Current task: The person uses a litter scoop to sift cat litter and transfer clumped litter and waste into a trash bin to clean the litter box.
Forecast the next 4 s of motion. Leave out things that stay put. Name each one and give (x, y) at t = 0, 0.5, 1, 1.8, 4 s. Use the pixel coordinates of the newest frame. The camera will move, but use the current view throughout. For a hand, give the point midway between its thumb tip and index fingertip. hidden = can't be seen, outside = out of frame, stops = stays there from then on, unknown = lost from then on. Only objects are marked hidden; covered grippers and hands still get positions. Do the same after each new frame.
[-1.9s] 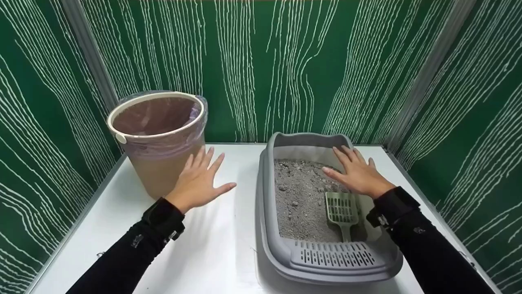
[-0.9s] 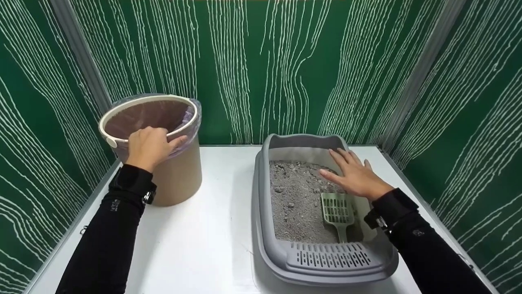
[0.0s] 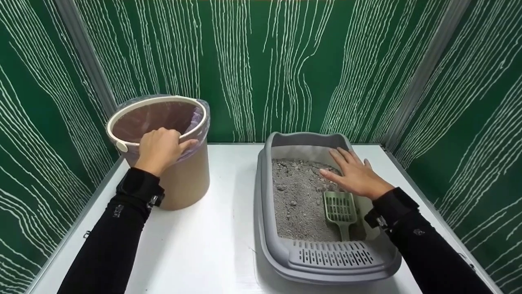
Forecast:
beige trash bin with purple liner: (164, 151) (172, 158) (186, 167) (201, 172) (207, 175)
left hand: (195, 145) (209, 155) (225, 167) (241, 178) (248, 182)
right hand: (336, 158) (335, 159) (335, 160) (343, 189) unknown

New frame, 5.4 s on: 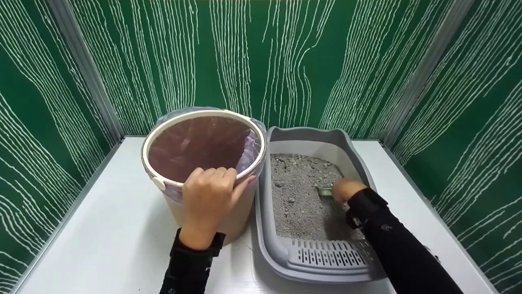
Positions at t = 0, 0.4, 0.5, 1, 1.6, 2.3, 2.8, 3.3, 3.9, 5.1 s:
green slotted litter scoop: hidden hidden hidden (327, 168) (327, 158) (325, 159) (321, 161) (323, 161) (325, 158) (320, 130)

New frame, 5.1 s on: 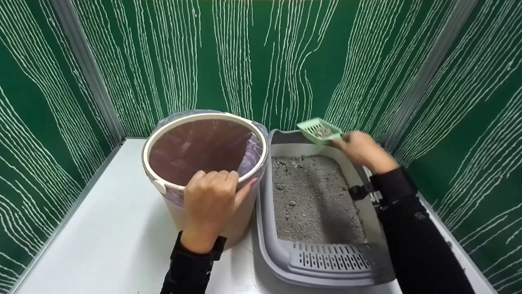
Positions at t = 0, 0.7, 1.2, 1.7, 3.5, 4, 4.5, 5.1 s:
green slotted litter scoop: (321, 132) (245, 124) (232, 132) (224, 132) hidden (320, 182) (321, 180) (321, 168)
right hand: (343, 145) (278, 136) (264, 138) (265, 133) unknown

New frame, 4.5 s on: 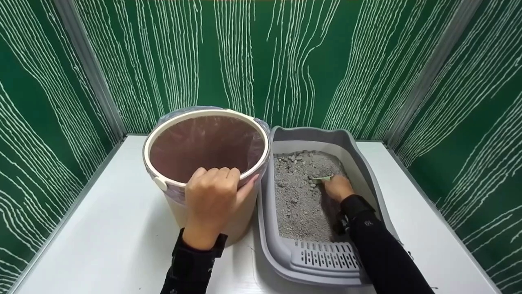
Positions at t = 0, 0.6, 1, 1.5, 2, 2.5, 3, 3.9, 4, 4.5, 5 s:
green slotted litter scoop: (323, 177) (323, 165) (321, 159) (321, 157) (319, 157) (318, 157) (321, 157) (316, 159) (317, 159) stops
right hand: (337, 182) (340, 173) (340, 168) (341, 164) (339, 169) (340, 171) (340, 166) stops

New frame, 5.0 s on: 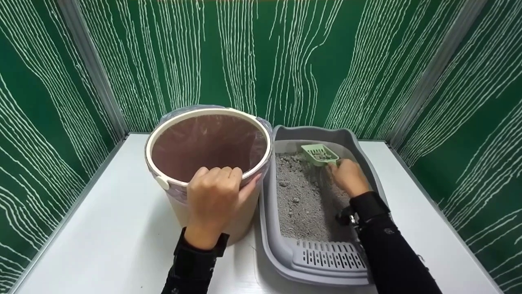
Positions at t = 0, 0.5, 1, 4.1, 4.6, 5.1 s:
green slotted litter scoop: (321, 155) (323, 130) (273, 109) (312, 187) (314, 180) (314, 171)
right hand: (342, 166) (345, 140) (305, 120) (336, 194) (329, 187) (329, 181)

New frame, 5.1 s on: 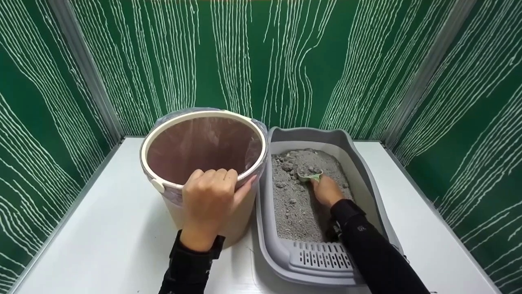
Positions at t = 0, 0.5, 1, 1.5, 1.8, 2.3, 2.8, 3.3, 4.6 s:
green slotted litter scoop: (310, 172) (311, 161) (312, 162) (311, 163) (310, 162) (311, 161) (311, 162) (312, 160) (310, 158)
right hand: (325, 182) (331, 170) stops

